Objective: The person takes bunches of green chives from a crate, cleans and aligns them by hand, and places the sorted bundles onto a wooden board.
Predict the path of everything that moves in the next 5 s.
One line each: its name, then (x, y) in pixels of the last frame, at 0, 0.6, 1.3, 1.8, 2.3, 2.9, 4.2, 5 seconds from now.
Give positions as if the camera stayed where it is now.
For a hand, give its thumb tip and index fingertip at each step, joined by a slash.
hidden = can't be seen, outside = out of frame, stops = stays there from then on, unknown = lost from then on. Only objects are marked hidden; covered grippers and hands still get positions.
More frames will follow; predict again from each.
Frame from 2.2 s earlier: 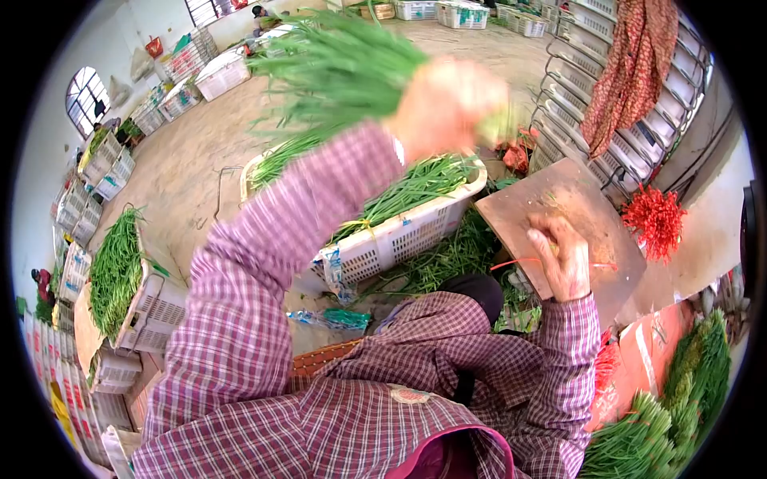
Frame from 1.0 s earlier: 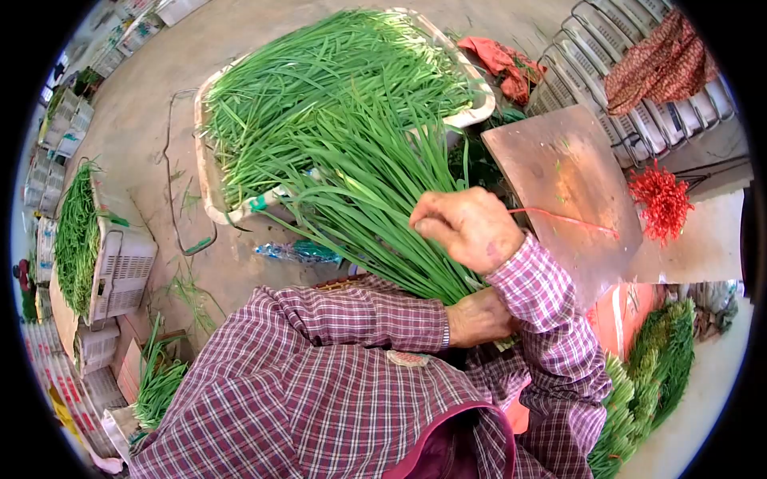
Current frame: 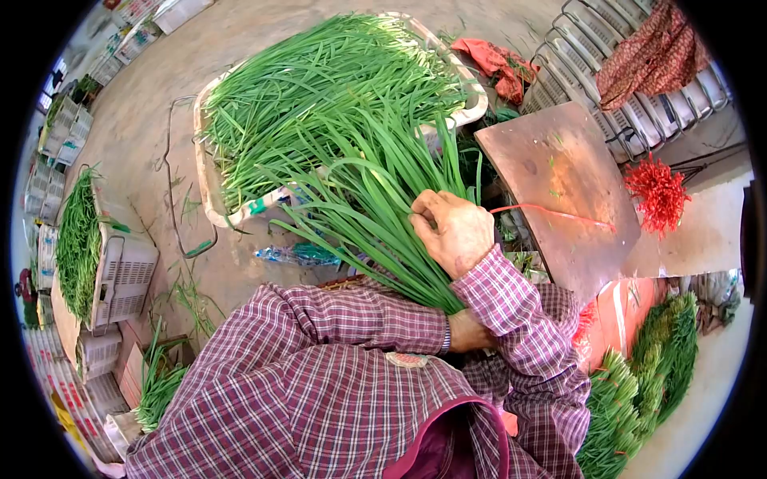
bunch of green chives: (393, 228) (416, 231) (427, 39) (490, 7) (740, 273) (594, 253) (586, 251) (586, 250)
right hand: (417, 217)/(425, 211) (448, 143)/(451, 145) (626, 199)/(627, 173) (718, 221)/(725, 162) unknown

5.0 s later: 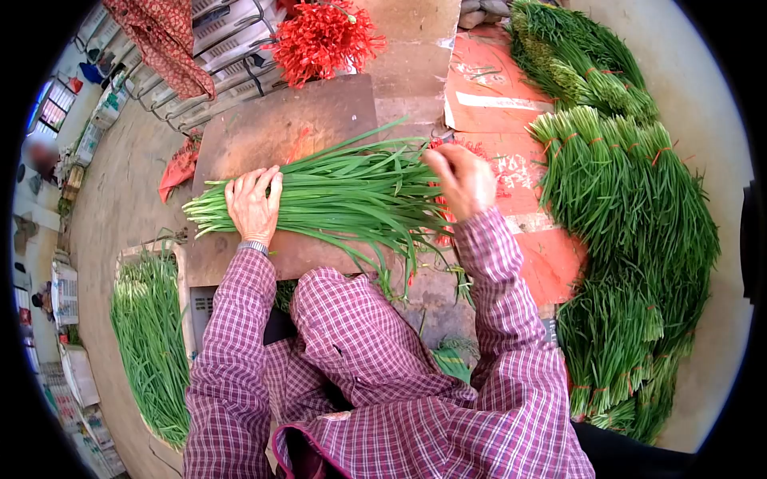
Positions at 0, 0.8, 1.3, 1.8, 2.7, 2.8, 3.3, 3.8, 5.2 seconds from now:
bunch of green chives: (324, 198) (324, 194) (322, 194) (322, 195) (322, 196) (323, 196) (312, 195) (282, 193) (264, 202)
left hand: (278, 178)/(273, 170) (278, 178)/(274, 171) (278, 177)/(274, 172) (277, 176)/(273, 172) (276, 174)/(271, 172) (275, 173)/(270, 171) (271, 174)/(267, 177) (269, 166)/(261, 152) (204, 465)/(201, 470)
right hand: (428, 155)/(434, 156) (434, 120)/(431, 113) (431, 114)/(430, 114) (385, 167)/(398, 164) (428, 214)/(430, 212) (406, 204)/(411, 201) (432, 160)/(426, 165) (319, 218)/(292, 171) (180, 431)/(177, 434)

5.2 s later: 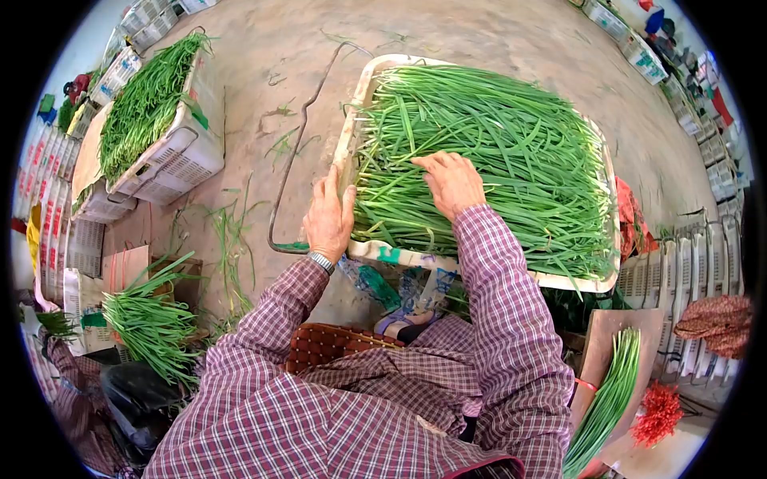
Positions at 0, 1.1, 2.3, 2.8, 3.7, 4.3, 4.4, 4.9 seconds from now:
bunch of green chives: hidden (459, 228) (572, 230) (665, 351) outside (604, 431) (597, 400) (593, 355)
left hand: (351, 190)/(333, 168) (353, 189)/(335, 168) (579, 283)/(585, 204) (548, 325)/(592, 268) unknown
right hand: (424, 178)/(415, 161) (425, 244)/(411, 193) (558, 305)/(650, 211) unknown

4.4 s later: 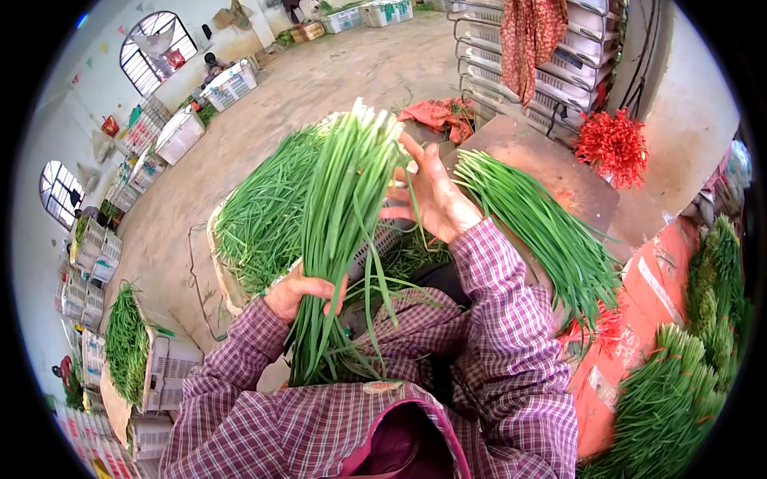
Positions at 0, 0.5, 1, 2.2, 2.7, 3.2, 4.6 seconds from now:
bunch of green chives: (339, 228) (303, 220) (276, 228) (297, 224) (301, 222) (299, 217) (280, 227)
left hand: (326, 293)/(348, 276) (303, 267)/(305, 246) (269, 276)/(270, 251) (286, 279)/(290, 257) (295, 273)/(293, 243) (285, 261)/(281, 231) (245, 242)/(269, 205)
right hand: (425, 146)/(401, 140) (351, 202)/(351, 187) (430, 144)/(429, 159) (338, 184)/(350, 177) (358, 185)/(368, 183) (354, 184)/(370, 175) (388, 169)/(390, 165)

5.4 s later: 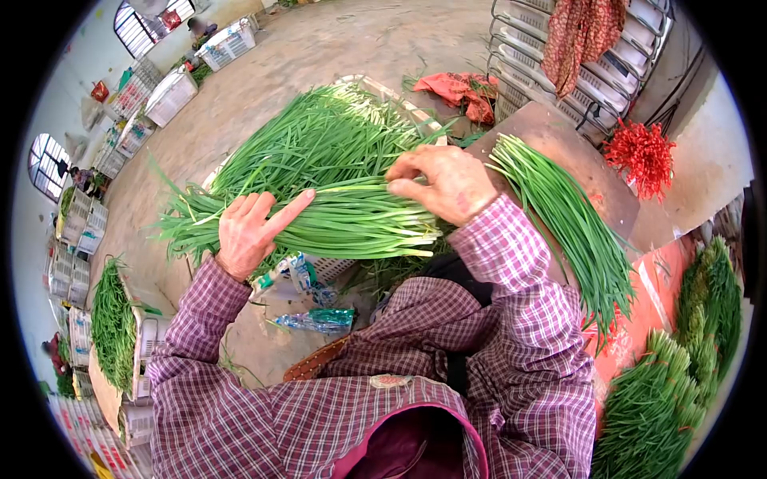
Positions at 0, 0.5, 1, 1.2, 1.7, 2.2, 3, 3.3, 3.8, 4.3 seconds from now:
bunch of green chives: (318, 222) (315, 216) (296, 206) (302, 207) (296, 203) (322, 210) (334, 213) (326, 209) stops
left hand: (267, 222)/(311, 187) (260, 226)/(303, 187) (237, 223)/(275, 180) (242, 224)/(280, 179) (242, 228)/(272, 177) (291, 236)/(298, 196) (306, 256)/(310, 218) (306, 266)/(309, 231) (310, 280)/(316, 240) (307, 276)/(306, 240)
right hand: (396, 185)/(400, 176) (415, 161)/(425, 157) (429, 177)/(440, 176) (397, 197)/(414, 199) (421, 194)/(423, 186) (401, 186)/(405, 176) (429, 161)/(434, 159) (463, 169)/(470, 164) (404, 172)/(412, 159) (401, 177)/(407, 160)

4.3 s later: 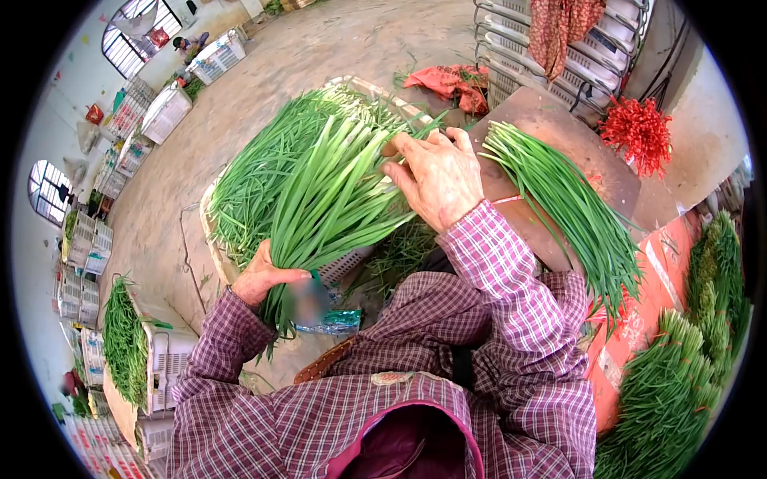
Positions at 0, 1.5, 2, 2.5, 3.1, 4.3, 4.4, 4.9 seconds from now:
bunch of green chives: (321, 216) (303, 210) (295, 213) (303, 209) (293, 214) (310, 219) (312, 221) (318, 226)
left hand: (305, 278)/(302, 243) (305, 273)/(302, 251) (292, 279)/(288, 251) (294, 282)/(295, 250) (289, 277)/(302, 257) (308, 291)/(313, 260) (309, 293)/(316, 265) (310, 297)/(319, 266)
right hand: (388, 172)/(392, 155) (355, 182)/(374, 169) (469, 131)/(476, 128) (356, 180)/(364, 163) (369, 198)/(376, 196) (352, 176)/(360, 156) (354, 175)/(360, 155) (348, 190)/(356, 181)

